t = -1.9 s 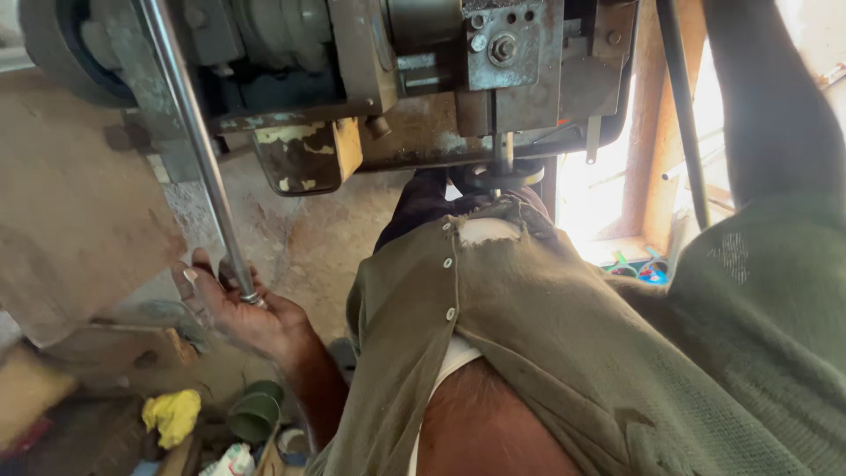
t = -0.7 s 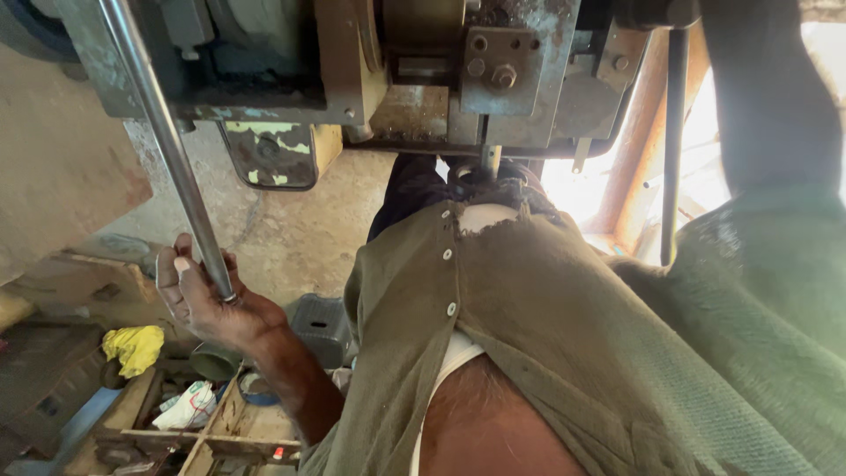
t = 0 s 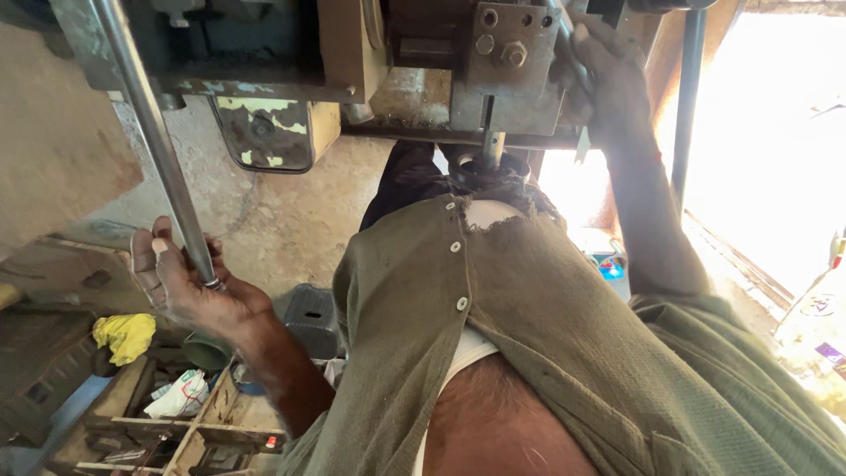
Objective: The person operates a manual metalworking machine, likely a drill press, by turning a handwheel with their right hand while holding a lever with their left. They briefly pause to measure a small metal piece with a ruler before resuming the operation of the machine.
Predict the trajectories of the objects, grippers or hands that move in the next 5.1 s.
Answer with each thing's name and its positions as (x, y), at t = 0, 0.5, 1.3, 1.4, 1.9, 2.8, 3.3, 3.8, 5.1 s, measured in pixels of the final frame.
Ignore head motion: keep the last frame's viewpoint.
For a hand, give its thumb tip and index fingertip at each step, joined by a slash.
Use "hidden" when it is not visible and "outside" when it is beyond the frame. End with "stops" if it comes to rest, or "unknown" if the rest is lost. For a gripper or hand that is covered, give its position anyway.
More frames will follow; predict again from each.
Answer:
long chrome lever: (153, 128) (153, 126) (156, 119) (157, 121) (160, 120) (88, 143) (89, 65) (41, 90) outside
short steel rod: (571, 40) (570, 37) (570, 31) (587, 25) (593, 20) (565, 142) (548, 162) hidden hidden
left hand: (158, 246)/(141, 231) (157, 243)/(141, 230) (161, 245)/(145, 232) (162, 245)/(146, 231) (164, 239)/(148, 224) (74, 268)/(109, 235) (31, 224)/(32, 187) (26, 280)/outside outside
right hand: (583, 32)/(568, 21) (574, 5)/(557, 17) (583, 5)/(567, 17) (588, 4)/(575, 16) (602, 1)/(588, 25) (544, 169)/(542, 177) (571, 164)/(576, 160) (462, 173)/(469, 165) (408, 189)/(408, 189)

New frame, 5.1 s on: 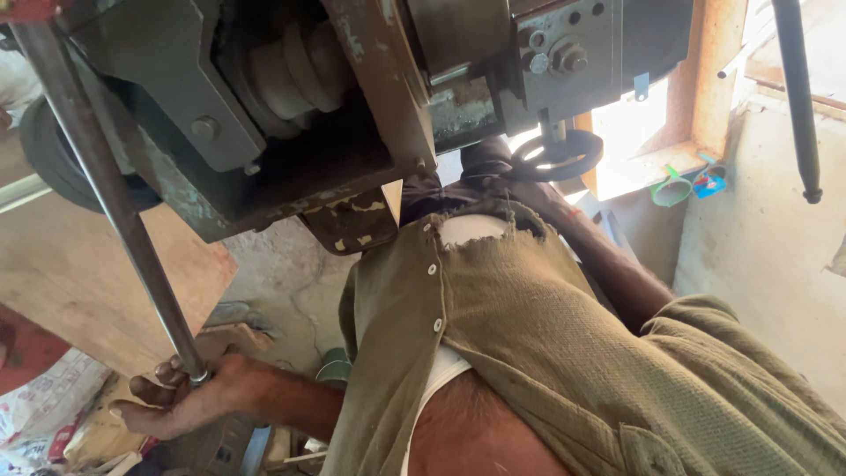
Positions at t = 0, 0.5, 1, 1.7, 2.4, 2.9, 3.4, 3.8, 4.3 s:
long chrome lever: (115, 201) (112, 205) (113, 202) (112, 205) (106, 205) (99, 201) (109, 203) (134, 221) (133, 218)
left hand: (125, 414)/(124, 393) (112, 405)/(125, 389) (111, 403)/(134, 388) (122, 405)/(122, 384) (127, 403)/(140, 389) (114, 407)/(120, 389) (116, 407)/(120, 384) (125, 411)/(123, 388) (116, 410)/(135, 388)
right hand: (475, 186)/(474, 185) (535, 160)/(536, 155) (590, 160)/(586, 159) (555, 176)/(547, 181) (630, 149)/(581, 175) (633, 142)/(593, 177) (637, 135)/(598, 170) (647, 127)/(595, 157) (592, 159)/(570, 178)

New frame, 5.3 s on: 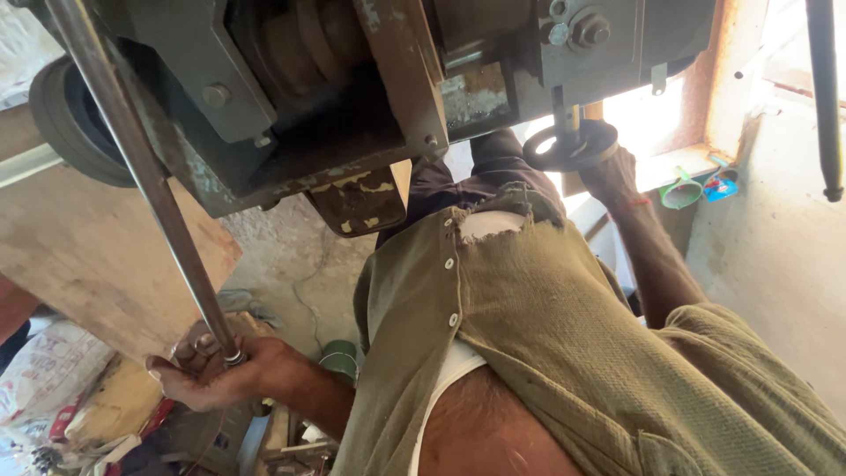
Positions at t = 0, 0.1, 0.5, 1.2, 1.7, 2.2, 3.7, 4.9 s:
long chrome lever: (149, 182) (141, 178) (127, 181) stops
left hand: (156, 379)/(157, 350) (146, 387)/(142, 357) (177, 347)/(133, 383) (141, 379)/(152, 359) (143, 384)/(137, 361) (135, 379)/(142, 355) (140, 383)/(139, 362) (131, 378)/(138, 358)
right hand: (576, 143)/(582, 140) (545, 146)/(548, 147) (562, 146)/(556, 135) (658, 127)/(616, 168) (659, 117)/(614, 155) (529, 152)/(535, 153) (645, 130)/(594, 141) (567, 141)/(560, 146)

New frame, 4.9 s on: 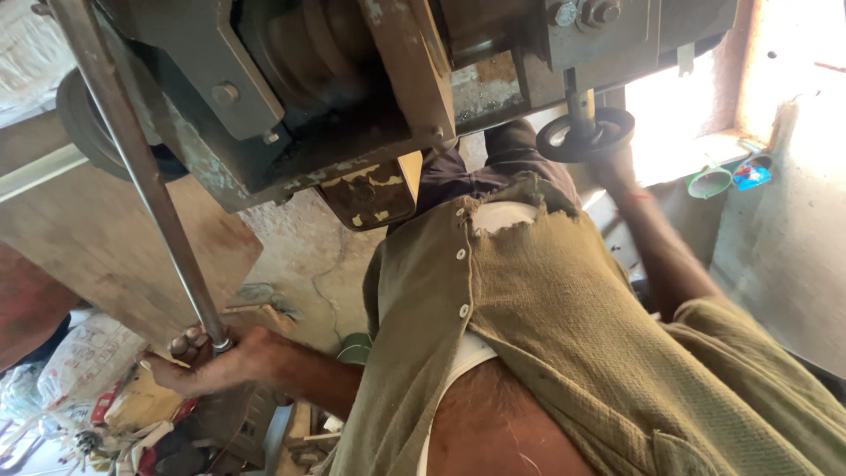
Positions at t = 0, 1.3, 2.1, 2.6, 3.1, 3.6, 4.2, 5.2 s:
left hand: (147, 366)/(153, 347) (152, 369)/(150, 347) (155, 374)/(150, 352) (152, 374)/(147, 347) (177, 372)/(152, 353) (148, 372)/(145, 350) (155, 369)/(147, 347) (162, 374)/(148, 346)
right hand: (580, 132)/(573, 138) (616, 145)/(588, 166) (672, 111)/(621, 146) (541, 154)/(543, 151) (547, 156)/(554, 149) (600, 151)/(591, 150) (667, 122)/(616, 158) (542, 156)/(542, 158)

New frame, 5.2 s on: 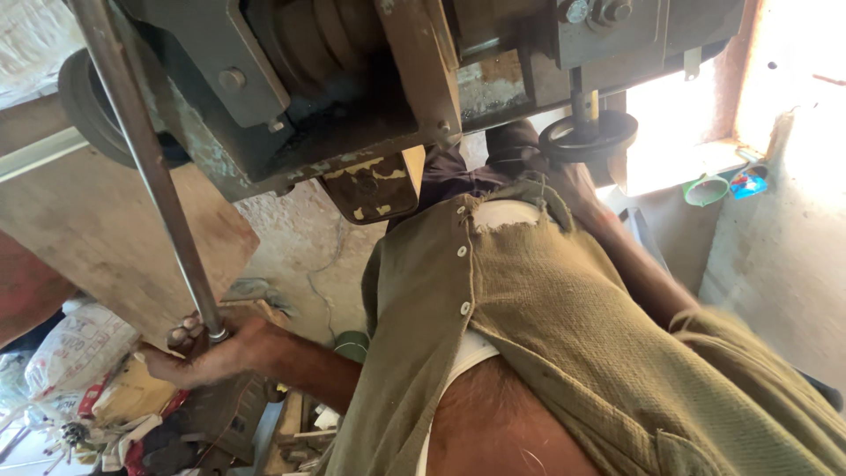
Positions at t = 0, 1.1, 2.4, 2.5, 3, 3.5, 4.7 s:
right hand: (544, 154)/(543, 156) (590, 139)/(587, 133) (646, 127)/(603, 152) (590, 151)/(572, 164) (564, 162)/(557, 170) (564, 156)/(566, 148) (686, 105)/(626, 131)

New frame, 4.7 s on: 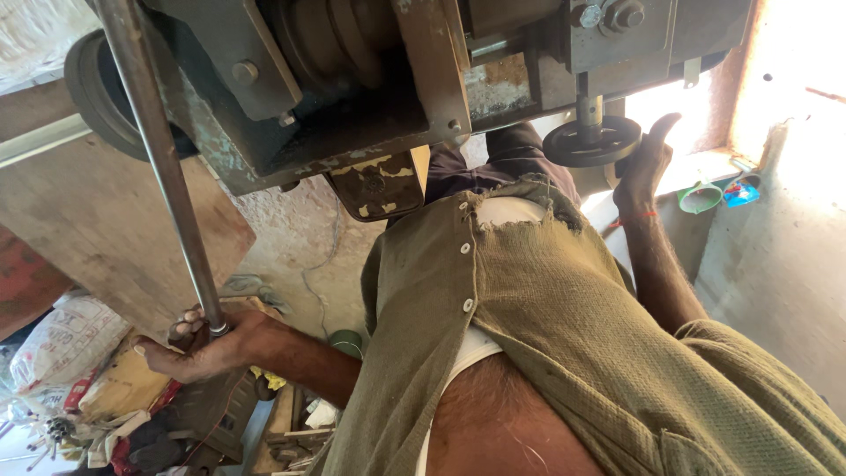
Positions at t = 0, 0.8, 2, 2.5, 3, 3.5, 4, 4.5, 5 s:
long chrome lever: (163, 155) (183, 162) (159, 153) (159, 154) (162, 154) (150, 148) (154, 149) stops
right hand: (680, 118)/(623, 142) (593, 167)/(578, 167) (653, 127)/(604, 134) (679, 119)/(621, 150) (574, 155)/(568, 170) (557, 163)/(551, 154) (580, 163)/(576, 151) (634, 139)/(597, 146) (677, 116)/(623, 150)

